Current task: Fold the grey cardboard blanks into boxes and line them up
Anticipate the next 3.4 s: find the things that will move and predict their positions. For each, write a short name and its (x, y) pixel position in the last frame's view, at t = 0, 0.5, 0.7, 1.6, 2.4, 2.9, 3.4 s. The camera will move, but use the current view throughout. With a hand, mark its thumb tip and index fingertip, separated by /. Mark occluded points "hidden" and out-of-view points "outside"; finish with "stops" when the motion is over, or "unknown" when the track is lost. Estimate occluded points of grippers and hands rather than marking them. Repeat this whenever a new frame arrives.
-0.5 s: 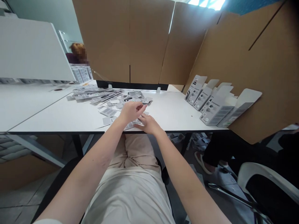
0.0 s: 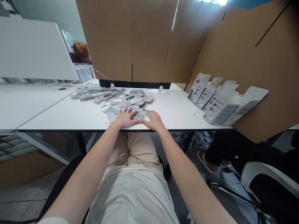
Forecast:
grey printed cardboard box blank: (139, 116) (141, 115) (142, 114) (138, 117) (143, 110) (137, 99) (134, 105)
left hand: (142, 121)/(138, 112) (140, 116)/(137, 113) (140, 117)/(136, 112) (140, 117)/(140, 114) (140, 116)/(140, 112) (132, 97)/(133, 99) (126, 102)/(130, 100)
right hand: (140, 120)/(144, 110) (140, 115)/(151, 108) (142, 114)/(155, 109) (139, 123)/(139, 117) (155, 105)/(154, 105) (135, 117)/(144, 99) (135, 122)/(138, 105)

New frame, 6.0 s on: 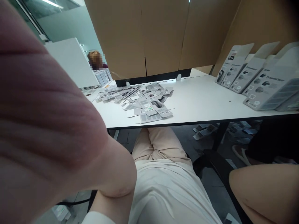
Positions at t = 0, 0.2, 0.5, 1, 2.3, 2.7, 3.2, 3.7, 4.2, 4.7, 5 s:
grey printed cardboard box blank: (152, 106) (152, 106) (152, 106) (152, 106) (155, 99) (151, 101) (155, 99) (154, 103) (153, 101) (147, 89) (141, 76)

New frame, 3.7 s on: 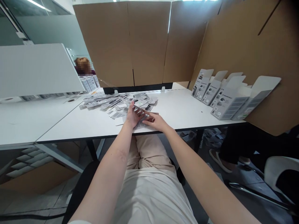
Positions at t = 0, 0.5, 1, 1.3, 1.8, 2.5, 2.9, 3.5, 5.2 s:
grey printed cardboard box blank: (142, 111) (141, 110) (135, 98) (129, 87) (138, 96) (136, 95) (142, 95) (143, 94) (145, 99)
left hand: (132, 99)/(138, 104) (132, 99)/(138, 105) (136, 96)/(134, 98) (133, 89)/(130, 89) (137, 97)/(136, 100) (136, 96)/(136, 100) (143, 96)/(142, 98) (143, 94)/(141, 97) (144, 95)/(149, 101)
right hand: (143, 122)/(142, 112) (142, 123)/(142, 111) (141, 115)/(144, 104) (140, 102)/(141, 97) (146, 101)/(146, 110) (145, 100)/(146, 111) (151, 97)/(153, 111) (151, 99)/(151, 111) unknown

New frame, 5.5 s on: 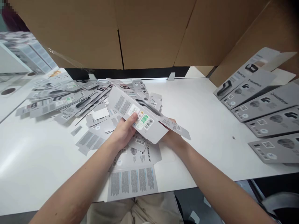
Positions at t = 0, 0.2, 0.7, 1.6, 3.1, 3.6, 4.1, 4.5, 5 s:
grey printed cardboard box blank: (139, 116) (143, 110) (133, 112) (128, 115) (125, 106) (120, 105) stops
left hand: (137, 112)/(141, 110) (138, 110)/(140, 109) (124, 106)/(129, 105) (119, 103)/(126, 103) (120, 101)/(125, 101) (116, 102)/(122, 101) (117, 102)/(124, 101) (118, 102)/(125, 101) (114, 102)/(123, 101)
right hand: (151, 124)/(156, 128) (153, 122)/(157, 123) (148, 125)/(151, 122) (150, 128)/(151, 123) (154, 115)/(155, 119) (153, 118)/(159, 126) (155, 117)/(160, 126) (156, 115)/(158, 127) (157, 118)/(158, 131)

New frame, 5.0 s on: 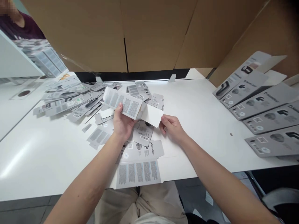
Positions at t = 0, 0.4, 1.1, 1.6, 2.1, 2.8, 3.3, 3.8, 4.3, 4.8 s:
grey printed cardboard box blank: (128, 105) (131, 105) (132, 105) (138, 107) (138, 108) (140, 107) (141, 108) stops
left hand: (123, 101)/(130, 101) (127, 102)/(134, 101) (128, 101)/(135, 101) (143, 108)/(145, 107) (145, 110)/(143, 106) (143, 108)/(144, 108) (145, 109)/(144, 108) (145, 110)/(144, 106) (139, 105)/(144, 107) (142, 108)/(147, 110)
right hand: (161, 116)/(161, 128) (159, 114)/(163, 130) (152, 127)/(160, 104) (150, 126)/(159, 106) (150, 127)/(159, 105) (152, 127)/(157, 111) (151, 127)/(158, 112) (152, 127)/(158, 114) (152, 124)/(156, 113) (157, 120)/(157, 119)

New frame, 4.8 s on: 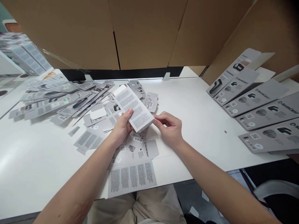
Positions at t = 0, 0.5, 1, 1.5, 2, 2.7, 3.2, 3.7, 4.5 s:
grey printed cardboard box blank: (134, 109) (132, 108) (131, 108) (133, 107) (131, 107) (146, 108) (149, 110) (149, 110) (151, 113)
left hand: (134, 107)/(140, 109) (133, 107)/(136, 109) (132, 105)/(137, 109) (131, 104)/(138, 108) (133, 108)/(134, 105) (150, 130)/(141, 108) (147, 128)/(144, 108) (148, 129)/(144, 108) (148, 131)/(144, 106)
right hand: (151, 120)/(150, 119) (146, 122)/(150, 116) (143, 124)/(150, 115) (143, 124)/(151, 113) (142, 126)/(148, 113) (141, 132)/(148, 114) (144, 126)/(152, 111) stops

